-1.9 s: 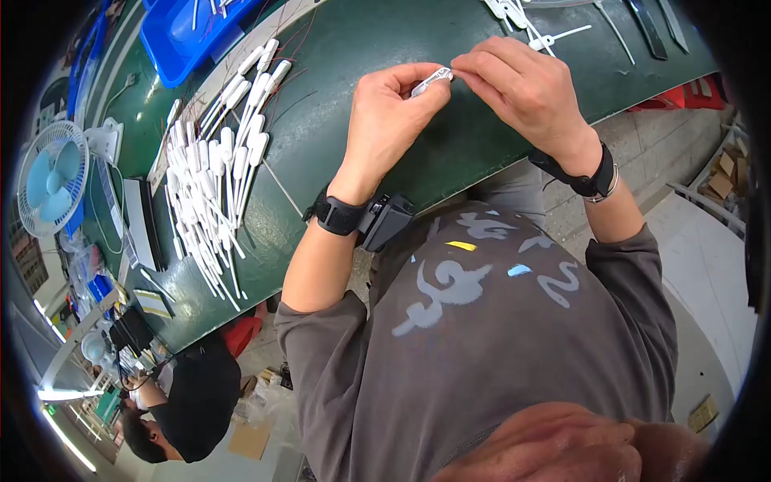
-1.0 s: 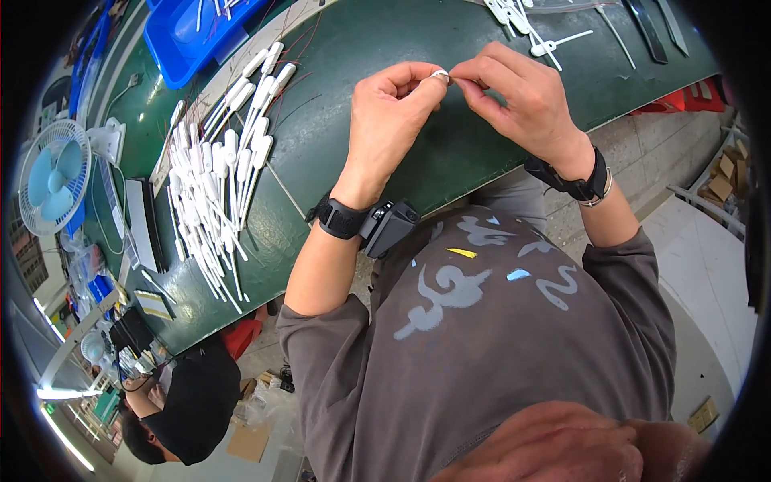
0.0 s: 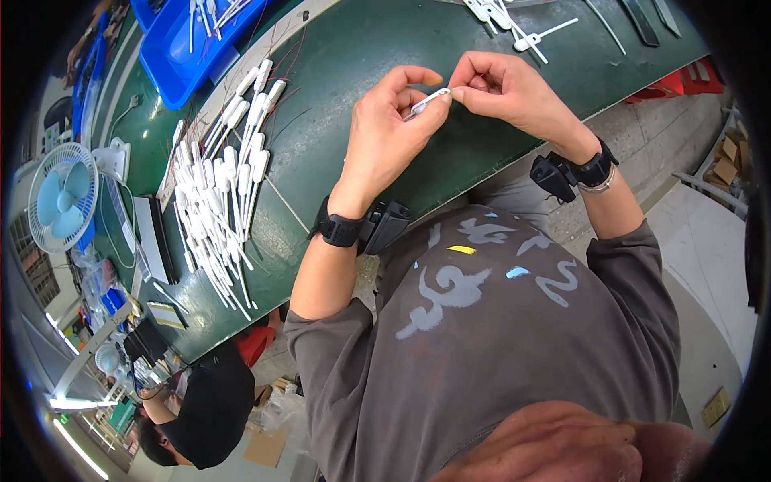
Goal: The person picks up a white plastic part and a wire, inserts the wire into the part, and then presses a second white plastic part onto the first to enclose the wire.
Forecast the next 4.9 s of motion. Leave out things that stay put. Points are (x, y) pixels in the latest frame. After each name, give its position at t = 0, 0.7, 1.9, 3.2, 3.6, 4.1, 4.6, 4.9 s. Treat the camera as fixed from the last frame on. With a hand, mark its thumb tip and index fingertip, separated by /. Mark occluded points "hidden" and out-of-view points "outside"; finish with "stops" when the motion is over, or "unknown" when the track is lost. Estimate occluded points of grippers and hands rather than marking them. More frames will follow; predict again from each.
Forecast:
white plastic housing half with wires: (422, 105) (454, 103) (458, 113) (452, 118) (447, 119) (438, 140) (503, 95) (498, 94)
left hand: (440, 100)/(435, 99) (466, 110)/(464, 82) (462, 122)/(458, 117) (456, 122)/(451, 118) (458, 127)/(447, 117) (461, 109)/(468, 88) outside outside
right hand: (455, 96)/(460, 97) (486, 92)/(491, 99) (481, 106)/(488, 109) (477, 114)/(484, 116) (475, 114)/(482, 114) (485, 120)/(492, 122) (555, 93)/(554, 100) (552, 92)/(550, 100)

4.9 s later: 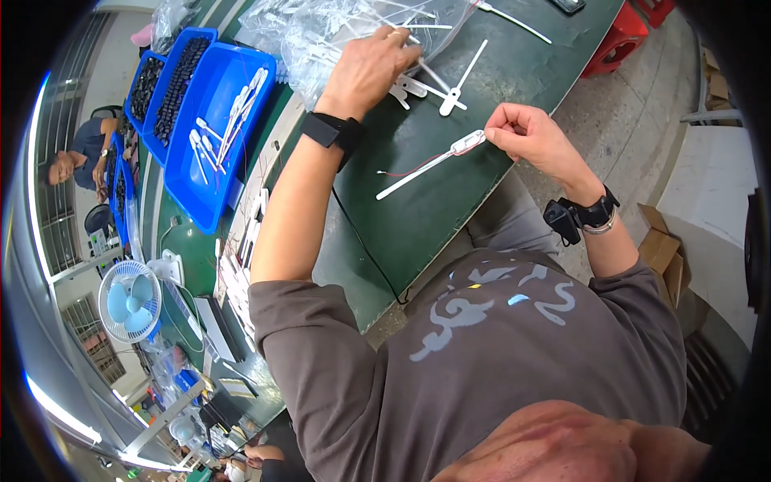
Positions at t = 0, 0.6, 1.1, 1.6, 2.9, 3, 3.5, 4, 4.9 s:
white plastic housing half with wires: (441, 158) (417, 168) (409, 176) (422, 171) (392, 192) (397, 187) (388, 190) (395, 192) (407, 215)
white plastic cover half: hidden (357, 71) (370, 173) (408, 187) (391, 202) (405, 192) (350, 213) (314, 251) (314, 251)
left hand: (407, 61)/(415, 50) (357, 87)/(349, 75) (360, 188)/(356, 173) (405, 205)/(395, 182) (402, 209)/(394, 198) (401, 206)/(395, 199) (348, 225)/(335, 213) (387, 206)/(363, 185) (408, 219)/(408, 211)
right hand: (487, 133)/(491, 140) (458, 142)/(466, 148) (447, 150)/(455, 153) (439, 162)/(449, 163) (420, 177)/(430, 180) (419, 179)/(428, 181) (424, 167)/(433, 170) (432, 165)/(441, 167) (424, 201)/(430, 202)

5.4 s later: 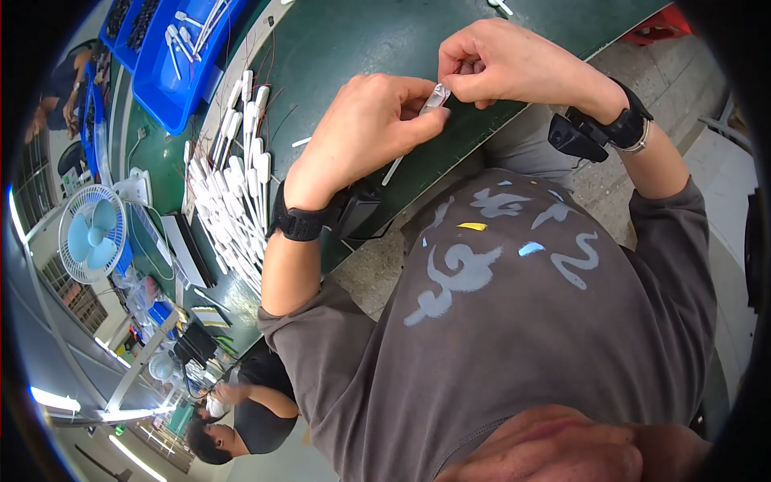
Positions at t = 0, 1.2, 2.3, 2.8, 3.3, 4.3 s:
white plastic housing half with wires: (429, 106) (416, 107) (412, 83) (422, 43) (423, 41) (441, 73)
white plastic cover half: (304, 141) (304, 141) (304, 141) (304, 141) (384, 113) (438, 89)
left hand: (431, 113)/(418, 116) (426, 104)/(416, 110) (413, 97)/(420, 74) (335, 84)/(323, 59) (386, 122)/(382, 100) (430, 99)/(427, 72)
right hand: (456, 88)/(466, 90) (437, 86)/(452, 84) (436, 63)/(445, 73) (485, 27)/(481, 36) (478, 26)/(475, 35) (463, 74)/(459, 82)

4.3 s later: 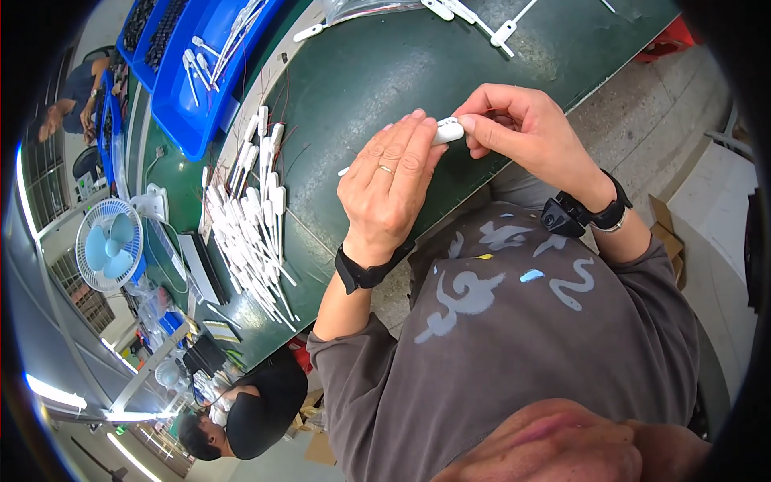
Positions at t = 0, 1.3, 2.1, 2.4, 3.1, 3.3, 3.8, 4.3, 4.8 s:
white plastic housing half with wires: (443, 122) (440, 138) (451, 146) (447, 143) (446, 142) (448, 142) (450, 154) (405, 148) (426, 151)
white plastic cover half: (441, 135) (443, 145) (454, 155) (450, 153) (447, 150) (449, 149) (450, 161) (410, 147) (431, 151)
left hand: (434, 145)/(430, 122) (428, 154)/(420, 132) (428, 166)/(431, 142) (424, 164)/(426, 139) (423, 164)/(424, 136) (430, 163)/(427, 136) (447, 174)/(438, 155) (394, 134)/(419, 128) (410, 137)/(438, 141)
right hand: (464, 124)/(460, 129) (467, 141)/(457, 136) (463, 168)/(460, 141) (472, 151)/(460, 142) (474, 142)/(458, 136) (465, 152)/(456, 133) (464, 169)/(453, 142) (498, 98)/(476, 77) (449, 129)/(424, 117)

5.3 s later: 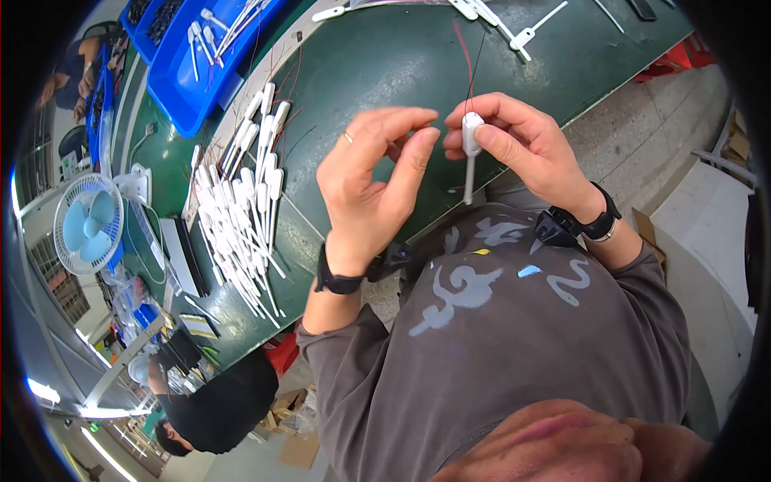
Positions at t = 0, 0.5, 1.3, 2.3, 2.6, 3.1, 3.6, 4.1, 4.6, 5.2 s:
white plastic housing half with wires: (470, 145) (471, 143) (469, 142) (469, 149) (468, 144) (485, 129) (492, 139) (482, 126) (480, 119) (478, 111)
white plastic cover half: (473, 145) (470, 147) (468, 144) (467, 151) (466, 147) (483, 130) (496, 147) (486, 129) (483, 123) (480, 115)
left hand: (429, 132)/(430, 117) (431, 141)/(443, 131) (434, 146)/(444, 136) (438, 148)/(446, 137) (436, 146)/(444, 135) (439, 144)/(426, 125) (488, 159)/(481, 134) (481, 147)/(476, 126) (463, 131)/(464, 124) (481, 131)/(470, 114)
right hand: (480, 128)/(451, 116) (475, 139)/(440, 130) (472, 142)/(447, 137) (472, 147)/(447, 147) (473, 141)/(448, 145) (485, 120)/(452, 113) (502, 146)/(465, 134) (487, 131)/(459, 114) (483, 148)/(466, 129) (506, 107)/(478, 93)

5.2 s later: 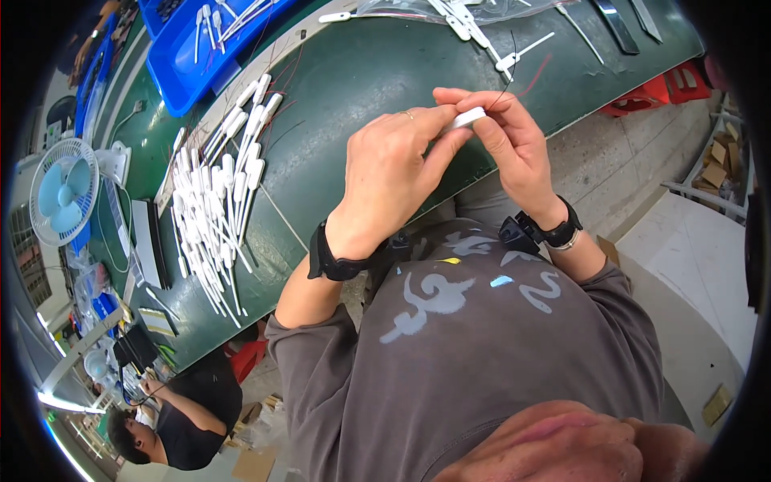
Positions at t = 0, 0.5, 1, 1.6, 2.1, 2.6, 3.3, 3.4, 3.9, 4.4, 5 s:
white plastic housing half with wires: (461, 119) (453, 81) (413, 79) (432, 99) (431, 105) (439, 111) (441, 117) (442, 118) (443, 122) (442, 130) (438, 134)
white plastic cover half: (463, 123) (453, 83) (415, 79) (432, 97) (432, 100) (439, 106) (442, 115) (442, 115) (443, 119) (442, 127) (439, 131)
left hand: (462, 137)/(453, 122) (371, 93)/(355, 80) (432, 103)/(437, 98) (367, 91)/(377, 89) (357, 91)/(370, 91) (368, 94)/(394, 115) (391, 116)/(401, 137) (400, 124)/(406, 135) (391, 124)/(389, 115) (388, 124)/(384, 120) (381, 125)/(390, 125)
right hand: (488, 116)/(463, 103) (505, 91)/(484, 78) (460, 129)/(436, 139) (451, 118)/(430, 111) (454, 119)/(436, 125) (455, 120)/(445, 124) (454, 124)/(448, 116) (457, 122)/(450, 115) (455, 129)/(448, 124) (459, 134)/(449, 128) (461, 141)/(446, 130)

